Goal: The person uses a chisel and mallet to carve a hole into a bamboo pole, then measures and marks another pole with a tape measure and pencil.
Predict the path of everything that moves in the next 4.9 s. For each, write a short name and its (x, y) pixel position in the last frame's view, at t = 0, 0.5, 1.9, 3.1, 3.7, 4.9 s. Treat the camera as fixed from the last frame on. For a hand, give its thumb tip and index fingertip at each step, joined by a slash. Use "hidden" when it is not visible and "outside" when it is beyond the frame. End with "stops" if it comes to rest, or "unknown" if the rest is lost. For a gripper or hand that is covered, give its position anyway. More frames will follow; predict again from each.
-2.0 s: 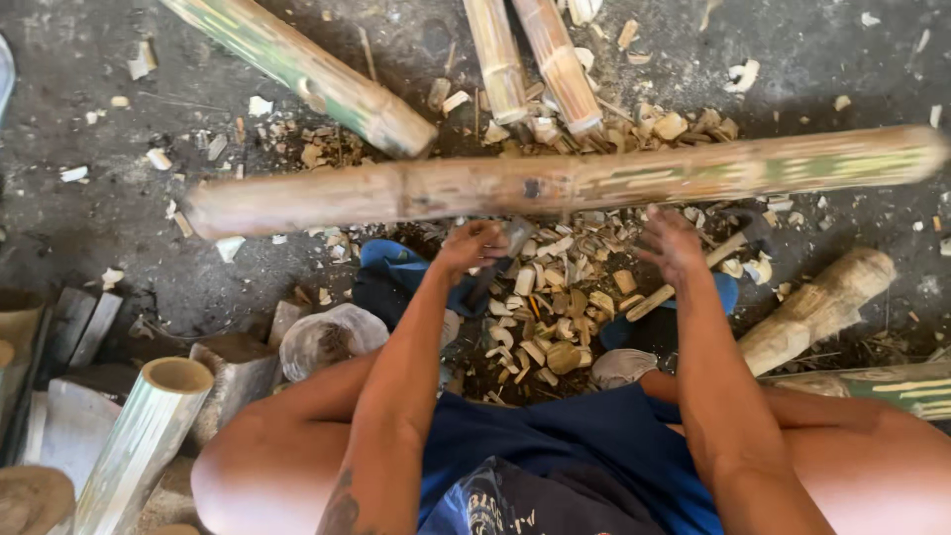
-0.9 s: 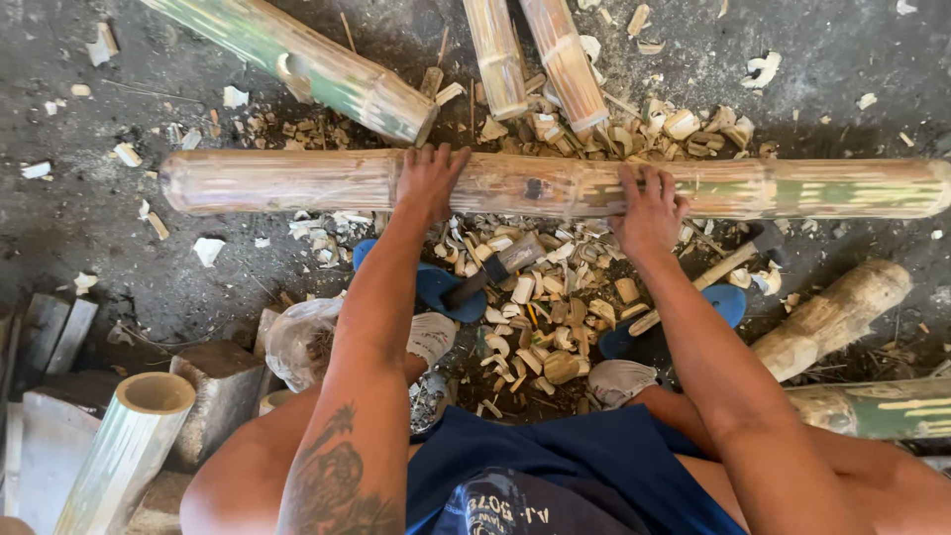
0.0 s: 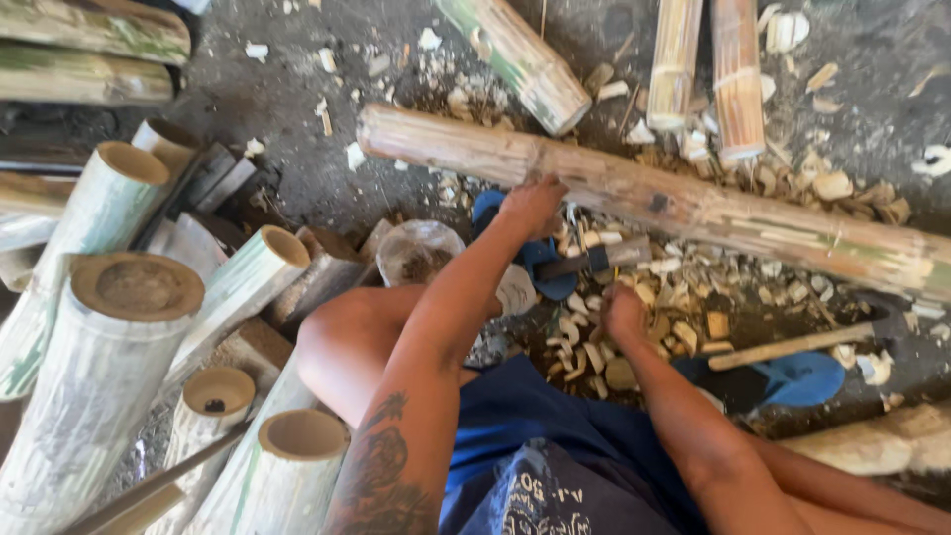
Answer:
yellow pencil: hidden hidden (451, 200) (507, 165) (736, 198) outside
tape measure with yellow blade: hidden hidden (424, 320) (432, 233) (634, 174) (714, 258)
left hand: (549, 221)/(560, 192) (548, 222)/(550, 195) (444, 247)/(454, 224) (468, 226)/(465, 189) (730, 77)/(702, 52) (754, 248)/(736, 239)
right hand: (602, 295)/(606, 289) (594, 266)/(605, 255) (465, 193)/(473, 188) (526, 130)/(513, 151) (682, 114)/(676, 109) outside

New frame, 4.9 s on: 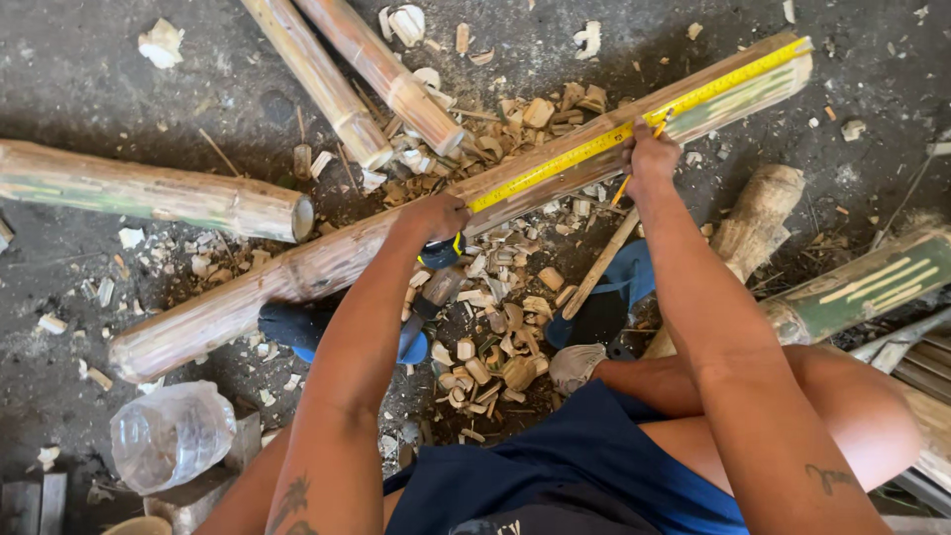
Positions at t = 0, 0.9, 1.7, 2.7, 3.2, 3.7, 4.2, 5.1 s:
yellow pencil: (642, 156) (336, 250) (368, 272) (486, 224) (489, 220) (487, 216) (572, 171) (496, 184)
tape measure with yellow blade: (441, 245) (76, 369) (73, 388) (418, 244) (417, 248) (415, 243) (446, 274) (410, 290)
left hand: (472, 213)/(464, 210) (150, 335)/(143, 344) (155, 323)/(145, 325) (431, 219)/(412, 200) (436, 218)/(413, 208) (434, 218)/(415, 204) (462, 234)/(453, 225) (435, 246)/(416, 241)
right hand: (642, 117)/(639, 131) (321, 253)/(331, 244) (339, 246)/(336, 249) (468, 226)/(465, 219) (468, 222)/(469, 221) (470, 225)/(473, 226) (566, 151)/(542, 154) (490, 215)/(493, 213)

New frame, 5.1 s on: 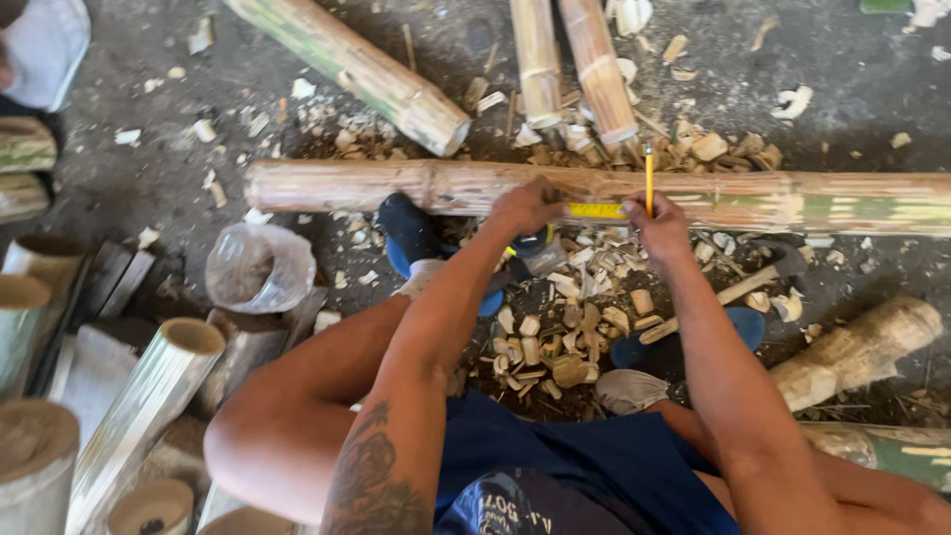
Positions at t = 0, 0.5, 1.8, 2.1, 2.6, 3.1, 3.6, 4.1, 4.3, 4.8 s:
yellow pencil: (649, 181) (721, 181) (776, 201) (793, 218) (771, 180) (766, 179) (783, 204) (602, 205) stops
tape measure with yellow blade: (528, 238) (521, 223) (535, 216) (537, 211) (544, 210) (539, 210) (545, 211) (544, 217) (540, 217) (446, 206)
left hand: (563, 212)/(544, 200) (556, 200)/(540, 186) (572, 198)/(551, 180) (576, 192)/(557, 174) (582, 192)/(558, 181) (580, 193)/(556, 181) (584, 192)/(561, 176) (577, 195)/(559, 182) (567, 193)/(552, 182) (474, 186)/(451, 175)
right hand: (627, 208)/(629, 208) (706, 199)/(705, 202) (755, 199)/(729, 208) (748, 203)/(761, 208) (719, 189)/(732, 194) (718, 194)/(732, 204) (738, 191)/(743, 193) (602, 188)/(603, 185) (600, 192)/(603, 190) (608, 193)/(608, 189)

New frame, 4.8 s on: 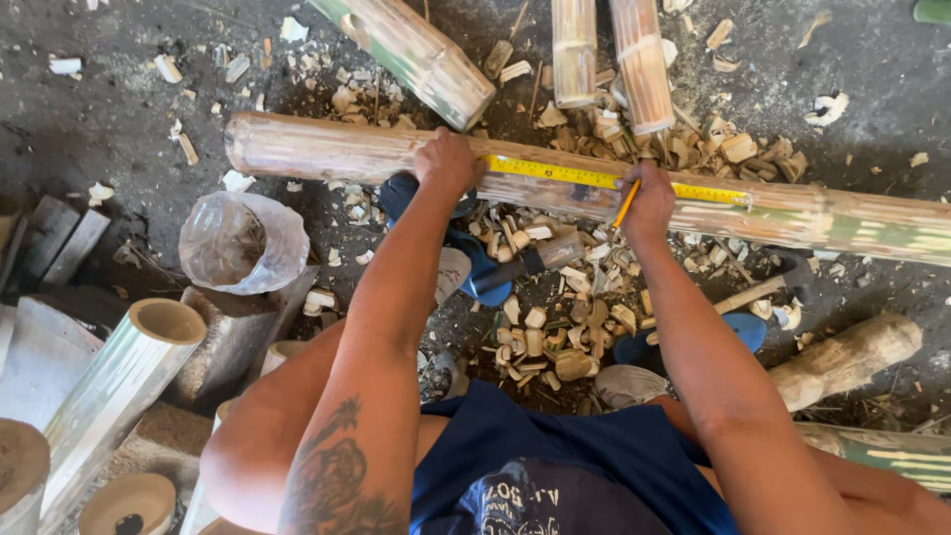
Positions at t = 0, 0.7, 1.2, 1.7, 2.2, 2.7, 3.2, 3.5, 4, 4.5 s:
yellow pencil: (627, 204) (572, 229) (536, 189) (538, 180) (535, 180) (552, 189) (589, 202) (605, 231) (583, 242) (593, 219)
tape measure with yellow blade: (453, 186) (459, 182) (465, 183) (467, 186) (465, 187) (434, 163) (338, 200) (385, 275) (371, 311) (371, 311)
left hand: (488, 166)/(459, 150) (477, 162)/(454, 148) (474, 159)/(454, 147) (471, 146)/(451, 142) (469, 148)/(450, 144) (449, 144)/(440, 135) (332, 190)/(323, 193) (391, 287)/(370, 270) (363, 223)/(358, 207) (456, 180)/(446, 144)
right hand: (632, 183)/(634, 179) (549, 191)/(537, 184) (507, 176)/(511, 175) (511, 167)/(514, 168) (508, 166)/(514, 169) (522, 188)/(524, 188) (544, 205)/(548, 202) (562, 234)/(564, 231) (531, 252)/(519, 232) (557, 225)/(546, 216)

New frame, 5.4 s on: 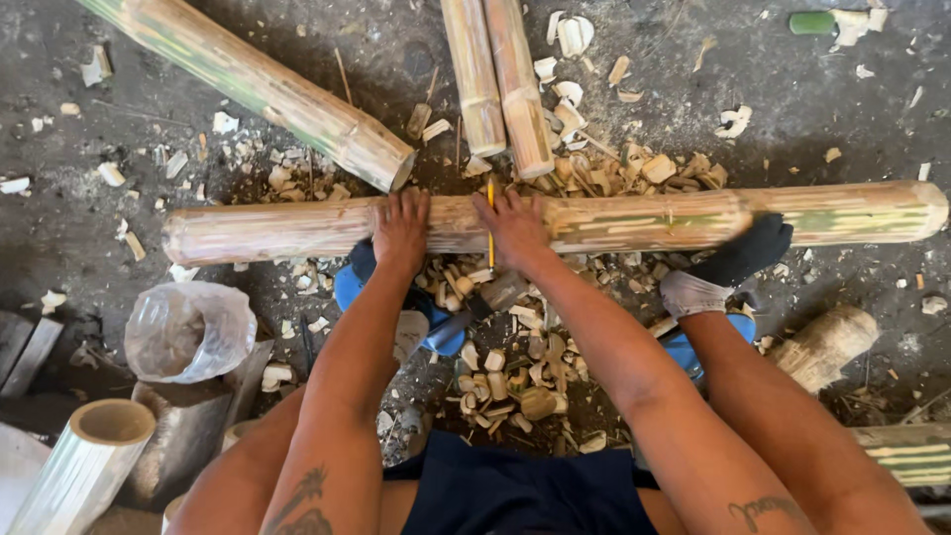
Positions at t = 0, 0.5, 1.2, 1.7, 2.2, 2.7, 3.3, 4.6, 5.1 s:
long bamboo pole: (565, 224) (659, 231) (642, 234) (641, 234) (633, 238) (625, 233) (632, 228) stops
yellow pencil: (490, 223) (595, 233) (570, 240) (561, 250) (562, 210) (565, 206) (578, 207) (525, 241) (545, 271)
short yellowish bamboo tube: (471, 65) (471, 65) (471, 65) (471, 65) (471, 65) (471, 65) (479, 27) (349, 208) (395, 185)
left hand: (420, 230)/(424, 194) (511, 259)/(524, 197) (496, 278)/(492, 208) (490, 272)/(490, 205) (490, 273)/(491, 203) (487, 269)/(487, 201) (517, 128)/(472, 108) (378, 143)/(369, 139) (400, 98)/(343, 83)
right hand: (496, 259)/(481, 198) (574, 269)/(584, 206) (543, 240)/(539, 231) (535, 243)/(542, 243) (530, 217)/(538, 217) (532, 216)/(540, 216) (546, 202)/(553, 204) (470, 268)/(491, 234) (510, 292)/(514, 240)

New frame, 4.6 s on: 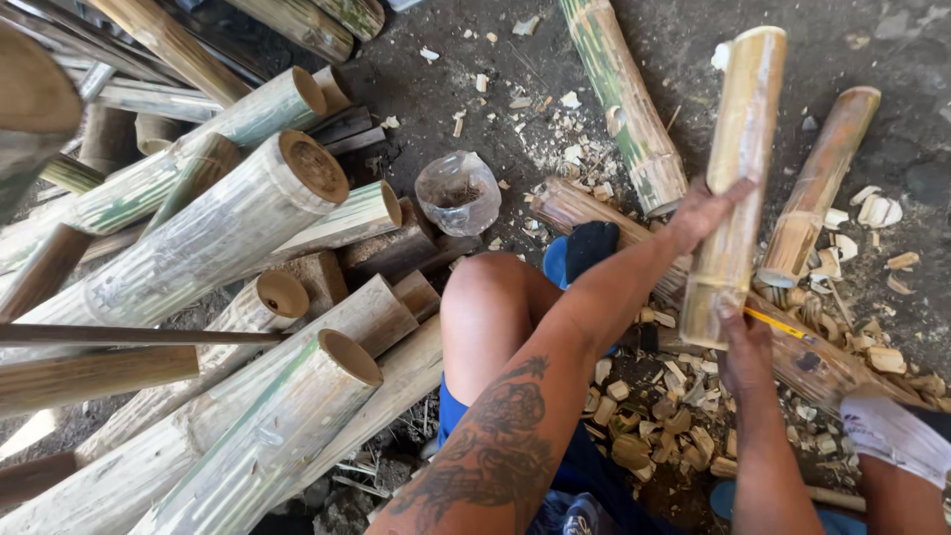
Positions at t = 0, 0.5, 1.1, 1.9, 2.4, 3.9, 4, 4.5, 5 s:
yellow pencil: (770, 321) (753, 360) (752, 373) (737, 348) (724, 342) hidden hidden (708, 351) (766, 384)
short yellowish bamboo tube: (734, 186) (784, 192) (926, 248) (899, 249) (950, 282) outside outside outside outside
left hand: (756, 177)/(717, 180) (809, 161)/(748, 137) outside (911, 295)/(924, 198) (931, 338)/outside (877, 339)/(925, 235) (867, 333)/(902, 240) (870, 328)/(894, 244) (862, 328)/(897, 240)
right hand: (717, 301)/(733, 302) (714, 348)/(743, 322) (728, 351)/(760, 327) (721, 338)/(750, 320) (709, 333)/(746, 317) (739, 321)/(754, 313) (737, 321)/(753, 313) (729, 323)/(752, 310) (754, 353)/(758, 351)

